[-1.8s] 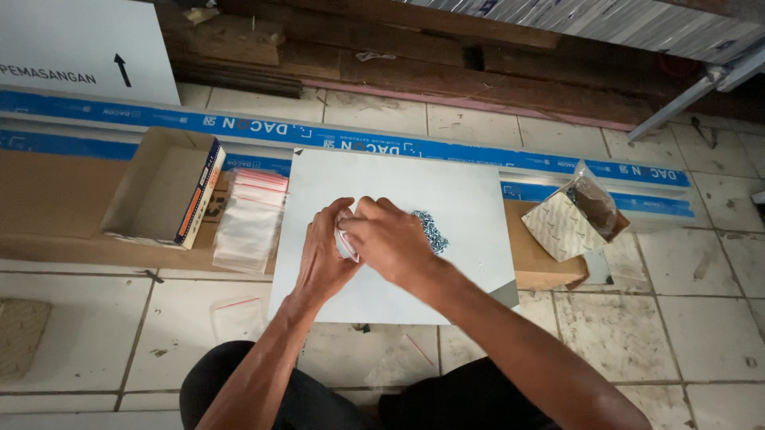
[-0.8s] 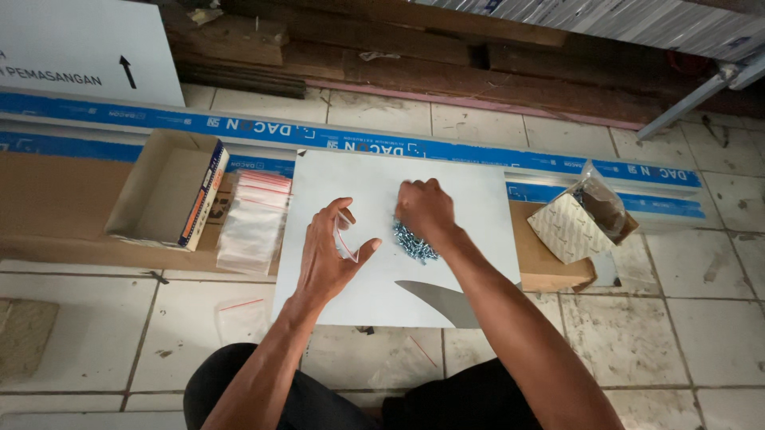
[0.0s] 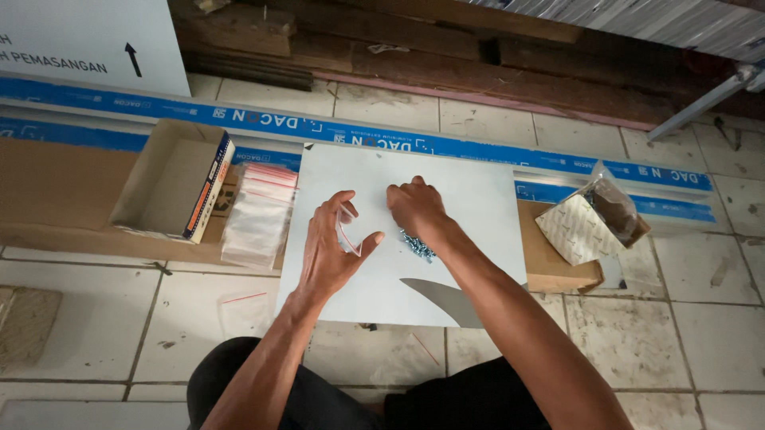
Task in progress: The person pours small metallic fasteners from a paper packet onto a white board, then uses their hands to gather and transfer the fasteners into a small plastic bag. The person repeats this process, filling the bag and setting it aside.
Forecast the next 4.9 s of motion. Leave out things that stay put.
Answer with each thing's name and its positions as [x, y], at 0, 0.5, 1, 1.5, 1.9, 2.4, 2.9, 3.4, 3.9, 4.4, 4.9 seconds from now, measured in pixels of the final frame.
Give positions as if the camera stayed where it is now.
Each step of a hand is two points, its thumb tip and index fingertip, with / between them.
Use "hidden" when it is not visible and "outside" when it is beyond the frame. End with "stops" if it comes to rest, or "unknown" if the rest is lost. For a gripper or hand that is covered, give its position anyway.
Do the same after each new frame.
small clear zip bag: [348, 231] [346, 231] [346, 228] [345, 229] [345, 229] [346, 229] [344, 230] [344, 228] [246, 182] [146, 132] [142, 187]
left hand: [382, 236]/[352, 194] [379, 234]/[349, 193] [380, 231]/[347, 191] [379, 232]/[348, 192] [379, 233]/[349, 191] [378, 233]/[348, 191] [371, 241]/[341, 185] [373, 240]/[339, 183] [279, 167]/[229, 136] [180, 118]/[125, 118] [181, 183]/[135, 170]
right hand: [396, 209]/[396, 209] [396, 205]/[396, 207] [410, 196]/[401, 191] [409, 222]/[409, 223] [404, 224]/[404, 227] [401, 214]/[404, 216] [354, 229]/[350, 227] [349, 231]/[351, 230] [435, 193]/[430, 188] [507, 240]/[498, 239] [513, 255]/[503, 252]

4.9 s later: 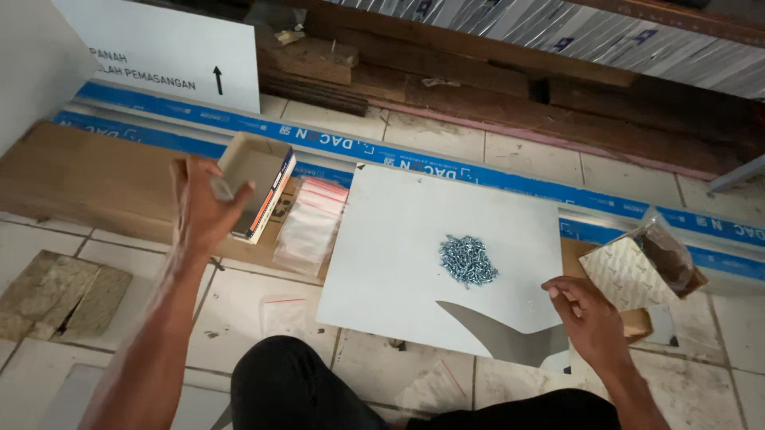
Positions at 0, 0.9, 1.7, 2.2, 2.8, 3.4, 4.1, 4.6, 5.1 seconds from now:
small clear zip bag: [221, 189] [220, 217] stops
small clear zip bag: hidden hidden hidden [414, 246] [431, 265] [436, 273] [434, 256] stops
left hand: [252, 188]/[217, 174] [317, 207]/[329, 186] [305, 199]/[320, 199] [401, 254]/[416, 222] [421, 251]/[427, 221] [439, 268]/[441, 272] stops
right hand: [555, 292]/[544, 288] [552, 297]/[542, 293] [559, 301]/[550, 296] [484, 265]/[479, 239] [450, 272]/[443, 271] [439, 279]/[442, 282] [444, 269]/[441, 269] stops

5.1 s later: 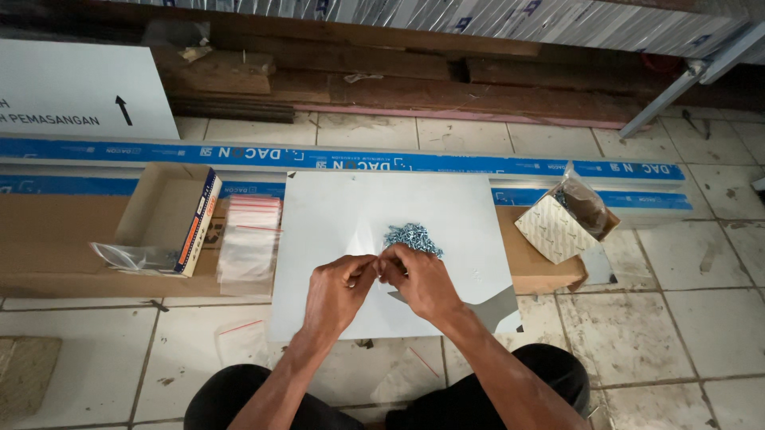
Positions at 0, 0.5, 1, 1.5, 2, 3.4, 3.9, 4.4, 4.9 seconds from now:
small clear zip bag: [371, 252] [371, 254] [372, 252] [376, 258] [378, 272] [378, 275] [381, 285] stops
left hand: [374, 264]/[377, 260] [376, 266]/[376, 263] [369, 264]/[369, 266] [368, 271]/[369, 267] [373, 267]/[375, 267] [380, 288]/[384, 240] [394, 302]/[382, 263] [388, 291]/[381, 269] [384, 283]/[374, 268]
right hand: [381, 265]/[381, 266] [384, 265]/[383, 271] [383, 269]/[382, 271] [385, 271]/[389, 267] [399, 269]/[404, 267] [381, 292]/[383, 284] [396, 293]/[395, 287] [397, 289]/[386, 288] [391, 285]/[372, 273]

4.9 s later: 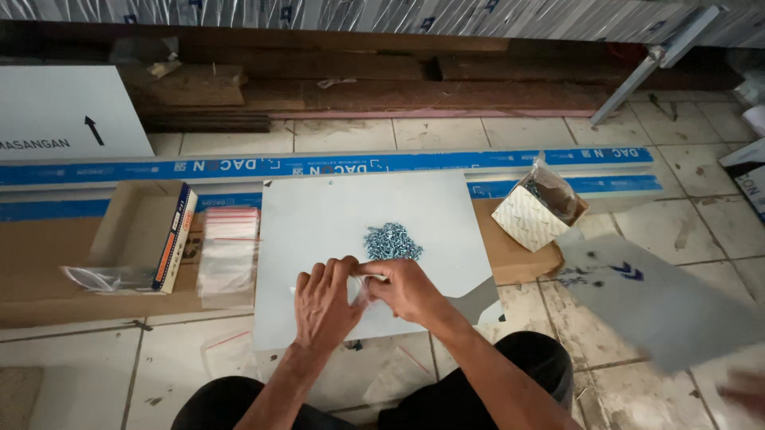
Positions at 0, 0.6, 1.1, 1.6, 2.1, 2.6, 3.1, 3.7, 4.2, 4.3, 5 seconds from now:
small clear zip bag: [359, 288] [354, 280] [328, 266] [333, 268] [345, 270] [344, 272] [344, 271] [343, 272] [348, 273] stops
left hand: [364, 283]/[353, 269] [377, 296]/[352, 260] [362, 270]/[329, 250] [364, 276]/[335, 246] [374, 284]/[347, 246] [372, 284]/[345, 249] [372, 281]/[344, 251] [371, 281]/[345, 252] [374, 285]/[350, 254] [377, 287]/[352, 254] [381, 290]/[356, 254]
right hand: [370, 284]/[350, 274] [368, 285]/[351, 267] [444, 249]/[435, 240] [427, 247]/[425, 247] [392, 245]/[387, 240] [417, 240]/[419, 239] [425, 252]/[422, 250] [419, 257]/[419, 253] [414, 243]/[412, 241] [397, 246]/[393, 242] [430, 268]/[429, 259]

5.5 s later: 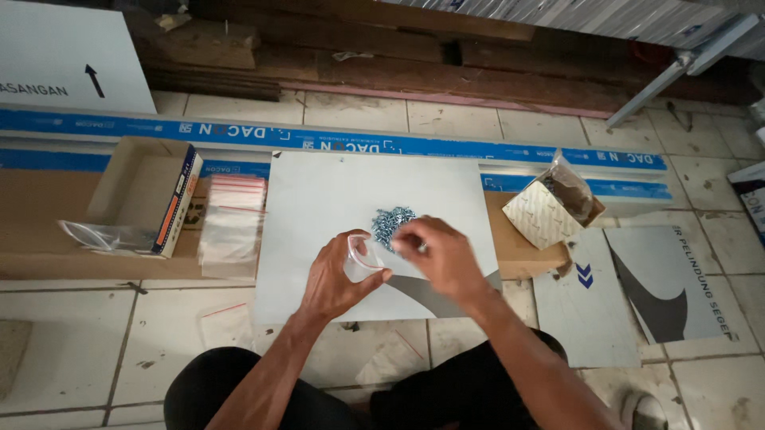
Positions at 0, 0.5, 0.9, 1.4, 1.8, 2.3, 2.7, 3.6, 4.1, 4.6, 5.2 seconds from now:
small clear zip bag: [363, 258] [358, 254] [353, 252] [355, 251] [354, 251] stops
left hand: [390, 278]/[367, 237] [387, 271]/[362, 233] [383, 268]/[357, 231] [382, 272]/[359, 235] [384, 269]/[358, 230] stops
right hand: [393, 242]/[397, 236] [445, 246]/[441, 241] [436, 251]/[437, 248] [365, 251]/[365, 244] [451, 217]/[446, 212] [427, 224]/[428, 221] [364, 249]/[363, 244] [435, 249]/[434, 246] [428, 242]/[434, 241] [408, 242]/[406, 231] [408, 233]/[407, 227]

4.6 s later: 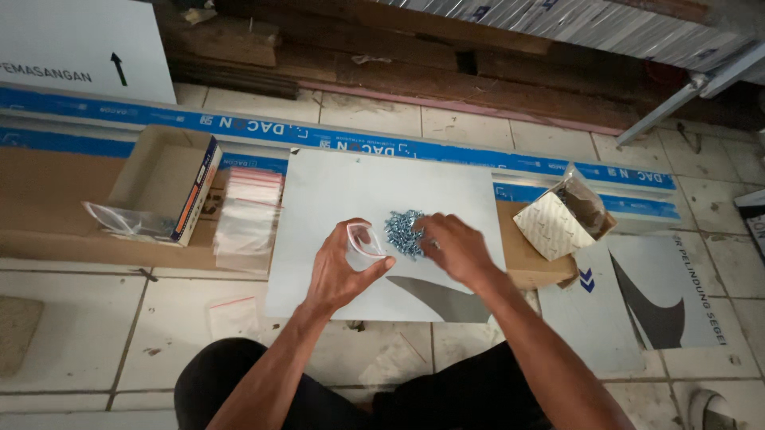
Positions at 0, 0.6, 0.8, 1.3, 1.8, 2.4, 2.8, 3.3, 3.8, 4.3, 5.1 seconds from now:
right hand: [421, 244]/[420, 233] [421, 236]/[421, 229] [426, 225]/[423, 223] [372, 235]/[367, 231] [409, 201]/[399, 193] [427, 234]/[422, 228] [423, 232]/[422, 225] [371, 238]/[369, 232] [402, 202]/[401, 199] [430, 238]/[427, 234] [423, 217]/[421, 213]

